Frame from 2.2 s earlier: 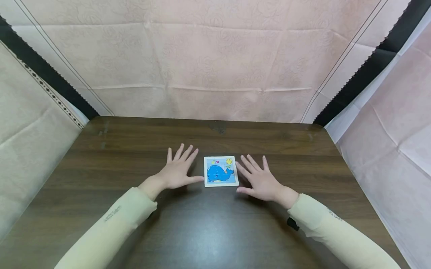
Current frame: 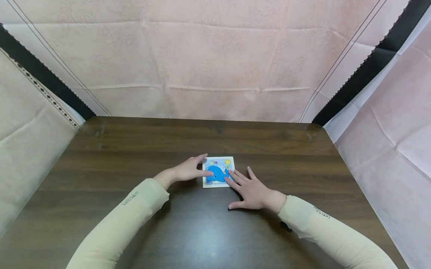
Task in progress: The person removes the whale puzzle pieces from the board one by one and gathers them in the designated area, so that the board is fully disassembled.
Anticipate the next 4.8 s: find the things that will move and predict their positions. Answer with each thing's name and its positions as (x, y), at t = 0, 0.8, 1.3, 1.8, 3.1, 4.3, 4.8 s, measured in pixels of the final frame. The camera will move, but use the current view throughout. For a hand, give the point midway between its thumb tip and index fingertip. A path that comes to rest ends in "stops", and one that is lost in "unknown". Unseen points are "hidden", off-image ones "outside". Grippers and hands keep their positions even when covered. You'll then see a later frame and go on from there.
left hand: (208, 163) (208, 158) (209, 154) (205, 153) (204, 148) (209, 159) (209, 159)

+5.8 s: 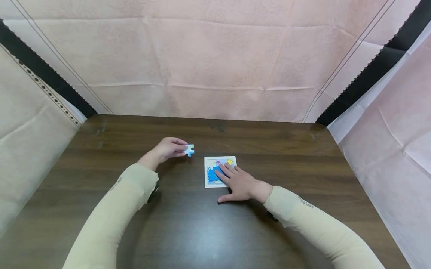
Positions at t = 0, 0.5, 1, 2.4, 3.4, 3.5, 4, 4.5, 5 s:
light blue corner puzzle piece: (190, 150) (170, 150) (167, 156) stops
left hand: (186, 146) (167, 145) (164, 153) (204, 153) (213, 156) (213, 156) (217, 158) (216, 158) (214, 156)

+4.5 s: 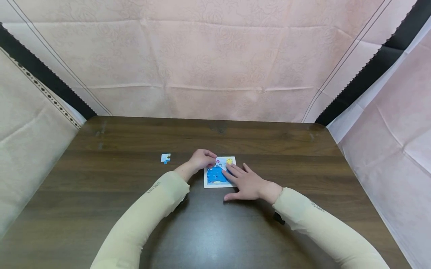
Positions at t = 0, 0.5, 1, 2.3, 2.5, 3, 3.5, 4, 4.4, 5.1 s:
puzzle piece with pink spot: (220, 161) (219, 159) (204, 155) (179, 156) stops
left hand: (215, 159) (213, 156) (198, 152) (172, 153) (171, 151) (171, 144) (196, 146) (218, 153) (221, 155) (223, 156)

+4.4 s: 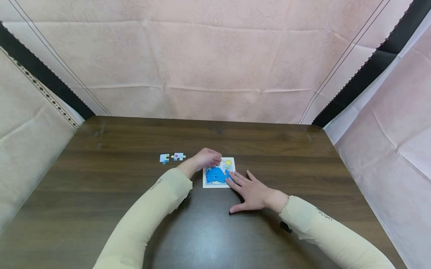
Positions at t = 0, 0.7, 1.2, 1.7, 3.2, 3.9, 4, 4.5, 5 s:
puzzle piece with yellow sun: (228, 164) (228, 164) (228, 164) (228, 162) (199, 151) (194, 155) stops
left hand: (220, 156) (222, 156) (223, 157) (224, 159) (194, 147) (190, 151) (190, 152) (190, 152) (192, 149)

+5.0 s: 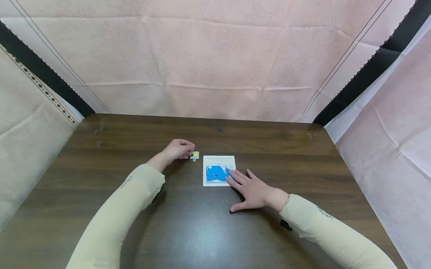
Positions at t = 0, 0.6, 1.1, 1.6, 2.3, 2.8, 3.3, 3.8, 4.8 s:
left hand: (192, 147) (204, 162) (209, 163) (209, 162) (210, 163) stops

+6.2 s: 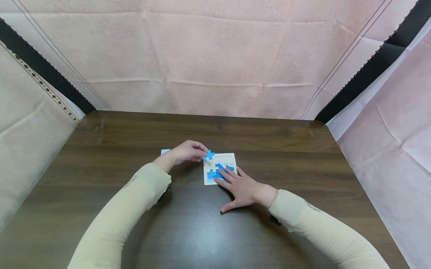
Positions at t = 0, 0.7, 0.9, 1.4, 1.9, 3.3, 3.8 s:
blue whale head puzzle piece: (209, 155) (177, 153) (169, 157) (164, 164) stops
left hand: (206, 154) (173, 151) (167, 154) (161, 160) (160, 160) (213, 159) (217, 160)

